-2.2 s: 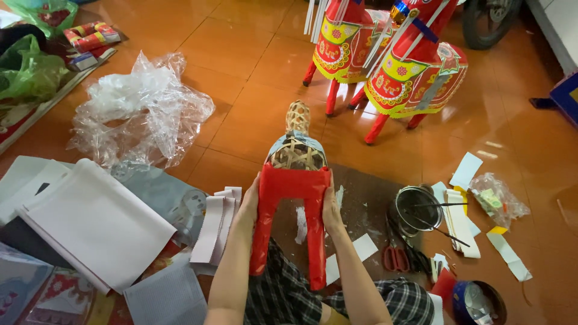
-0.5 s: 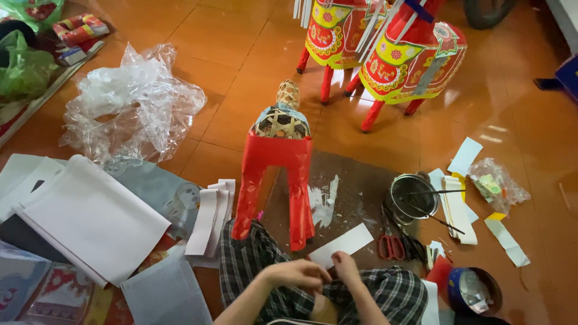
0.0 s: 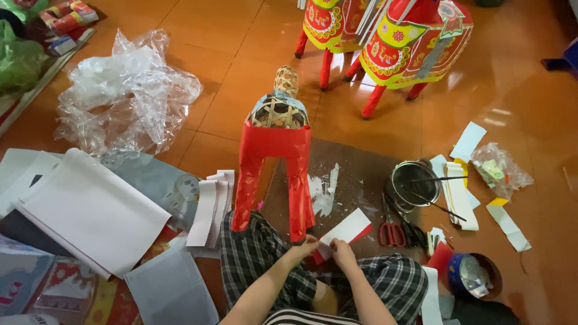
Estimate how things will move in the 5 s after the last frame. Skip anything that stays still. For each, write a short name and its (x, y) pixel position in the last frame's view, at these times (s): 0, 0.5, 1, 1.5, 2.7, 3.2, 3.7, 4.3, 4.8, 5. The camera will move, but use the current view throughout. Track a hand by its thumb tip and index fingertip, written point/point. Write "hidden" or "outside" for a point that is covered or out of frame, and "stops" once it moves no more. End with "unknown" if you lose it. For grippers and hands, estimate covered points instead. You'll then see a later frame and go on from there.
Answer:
red paper strip with white back: (343, 233) (350, 244) (347, 254) (344, 252) (328, 239) (331, 241) (332, 238) (331, 232) (324, 248) (324, 249)
thin dark glue brush: (441, 208) (441, 208) (441, 208) (441, 208) (442, 187) (423, 192) (359, 197) (351, 228) (359, 206) (360, 213)
left hand: (323, 238)/(323, 236) (336, 240)/(340, 248) (327, 256)/(336, 248) (333, 246)/(332, 250) (323, 250)/(320, 243) (326, 251)/(324, 242) (326, 253)/(322, 246) (319, 242)/(324, 246) (314, 262)/(317, 265) (314, 263)/(317, 266)
right hand: (333, 249)/(331, 246) (338, 260)/(338, 258) (420, 220)/(428, 217) (442, 228)/(443, 224) (432, 219)/(432, 214) (395, 229)/(392, 222) (351, 253)/(346, 240) (344, 307)/(340, 294) (337, 261)/(336, 253) (337, 262)/(335, 254)

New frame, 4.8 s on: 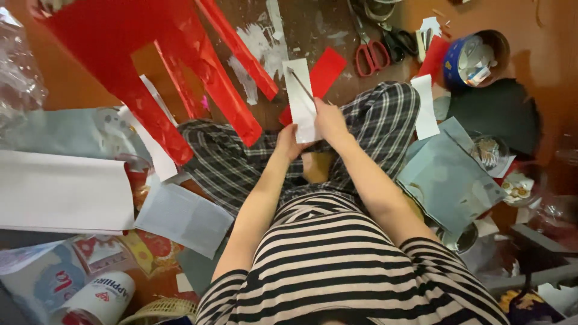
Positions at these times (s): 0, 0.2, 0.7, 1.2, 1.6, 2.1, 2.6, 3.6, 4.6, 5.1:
bamboo horse frame with red paper legs: (135, 32) (135, 32) (135, 32) (135, 32) (135, 32) (135, 32) (135, 32) (141, 39) (140, 38) (118, 47)
red paper strip with white back: (302, 100) (301, 101) (305, 97) (311, 105) (310, 97) (213, 81) outside outside outside (99, 4)
thin dark glue brush: (303, 86) (310, 86) (347, 56) (417, 1) stops
left hand: (298, 120)/(302, 120) (298, 121)/(303, 121) (301, 116)/(305, 117) (305, 106)/(313, 101) (305, 108)/(292, 87) (163, 112)/(152, 111) (7, 29)/outside (51, 38)/(35, 13) (74, 47)/(77, 27) (62, 71)/(61, 34)
right hand: (319, 112)/(315, 103) (320, 111)/(315, 102) (331, 83)/(331, 73) (327, 115)/(319, 98) (319, 105)/(325, 102) (279, 58)/(275, 48) outside outside outside outside

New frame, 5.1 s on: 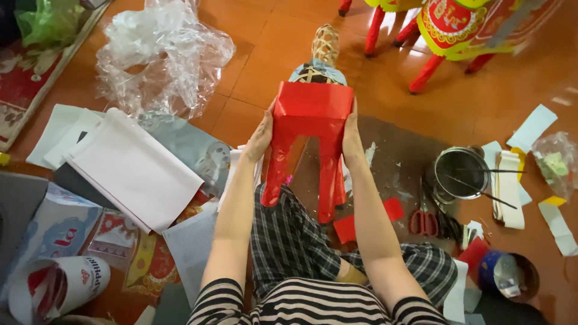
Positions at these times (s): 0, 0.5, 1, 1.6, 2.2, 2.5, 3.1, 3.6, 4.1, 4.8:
bamboo horse frame with red paper legs: (311, 120) (307, 126) (336, 114) stops
red paper strip with white back: (313, 100) (309, 108) (353, 101) stops
red paper strip with white back: hidden hidden hidden hidden (363, 220) (363, 215) (354, 205) (360, 197) (355, 216) (358, 215)
stack of red and white paper strips: (357, 225) (357, 225) (370, 221) (366, 222) (387, 203) stops
thin dark glue brush: (481, 192) (481, 192) (481, 192) (481, 192) (481, 186) (452, 207) (372, 189) (378, 234) (379, 203) (392, 201)
left hand: (268, 111)/(278, 98) (269, 110)/(276, 105) (270, 228)/(275, 229) (349, 244)/(359, 228) (348, 225)/(348, 224) (350, 219)/(349, 219) (349, 224)/(340, 217) (350, 208)/(347, 212) (343, 226)/(340, 229) (349, 224)/(348, 228)
right hand: (353, 108)/(354, 95) (344, 119)/(349, 105) (344, 227)/(352, 219) (361, 231)/(365, 226) (478, 214)/(477, 208) (445, 227)/(443, 215) (372, 222)/(372, 209) (376, 276)/(373, 265) (373, 241)/(372, 226) (380, 231)/(381, 220)

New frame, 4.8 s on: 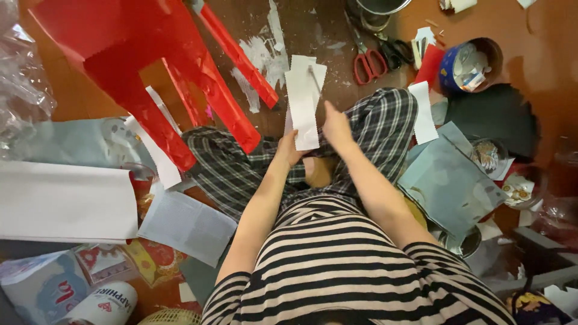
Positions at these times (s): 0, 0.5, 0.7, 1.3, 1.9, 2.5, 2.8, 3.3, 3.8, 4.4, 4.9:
bamboo horse frame with red paper legs: (140, 41) (140, 41) (140, 41) (140, 41) (158, 13) (174, 46) (203, 47) (203, 47) (203, 47) (196, 46) (199, 52)
red paper strip with white back: (303, 108) (304, 84) (307, 77) (321, 69) (329, 80) (315, 105) (312, 136) (236, 9) outside (182, 6) (184, 18)
thin dark glue brush: (317, 85) (323, 119) (373, 77) (401, 14) stops
left hand: (299, 124)/(302, 127) (296, 78)/(296, 72) (300, 75)/(300, 73) (305, 68)/(324, 73) (288, 104)/(250, 90) (303, 144)/(259, 113) (319, 153)/(296, 115) (149, 85)/(157, 88) (85, 3)/(115, 32) (103, 11)/(126, 46) (136, 22)/(153, 52)
right hand: (327, 116)/(322, 104) (354, 146)/(345, 133) (383, 104)/(379, 89) (338, 76)/(341, 78) (351, 72)/(351, 69) (333, 108)/(329, 111) (331, 141)/(327, 144) outside outside outside outside/(242, 9)

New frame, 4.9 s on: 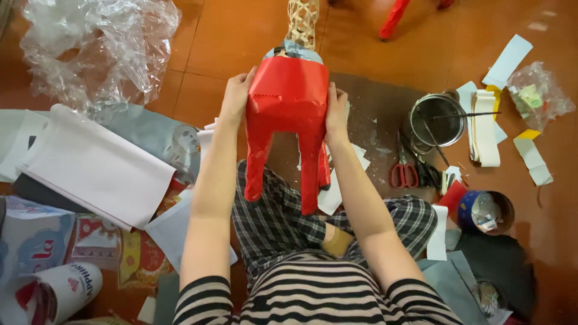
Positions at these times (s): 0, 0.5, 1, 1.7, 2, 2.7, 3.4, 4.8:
bamboo horse frame with red paper legs: (288, 102) (291, 100) (289, 100) (285, 97) (285, 99) (289, 83) (325, 97) (324, 104)
left hand: (259, 67)/(255, 88) (255, 76)/(254, 74) (245, 87)/(258, 75) (244, 87)/(253, 84) (247, 89)/(254, 90) (268, 169)/(258, 133) (305, 142)/(295, 117) (288, 127)/(296, 130)
right hand: (332, 81)/(329, 90) (330, 80)/(331, 93) (331, 87)/(329, 70) (343, 84)/(331, 76) (324, 98)/(314, 105) (299, 179)/(305, 147) (327, 154)/(333, 131) (319, 161)/(340, 144)

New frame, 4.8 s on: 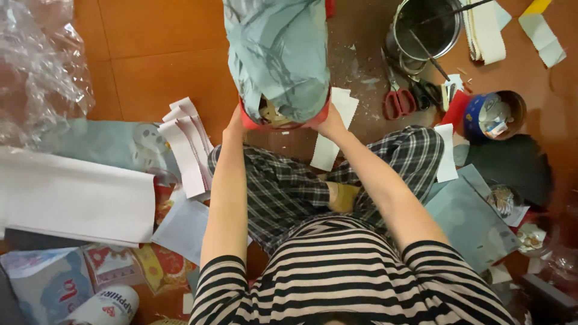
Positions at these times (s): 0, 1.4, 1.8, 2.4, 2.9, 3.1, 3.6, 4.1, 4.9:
bamboo horse frame with red paper legs: (280, 59) (279, 155) stops
red paper strip with white back: (331, 135) (330, 129) (330, 144) (329, 143) (325, 147) (323, 149) (326, 149) (321, 153) (321, 146)
thin dark glue brush: (430, 56) (430, 56) (418, 73) (403, 101) (335, 135) (329, 155) (328, 198) (326, 139) (372, 119)
left hand: (250, 93)/(260, 91) (323, 160)/(305, 146) (312, 165)/(304, 155) (317, 159)/(310, 152) (322, 168)/(317, 159) (324, 177)/(320, 163) (318, 157)/(315, 158) (314, 172)/(313, 171) (305, 181)/(311, 172)
right hand: (295, 127)/(312, 97) (338, 129)/(340, 128) (425, 92)/(423, 81) (407, 122)/(403, 115) (351, 165)/(345, 145) (341, 191)/(339, 172) (346, 228)/(340, 215) (334, 159)/(331, 149) (367, 145)/(368, 132)

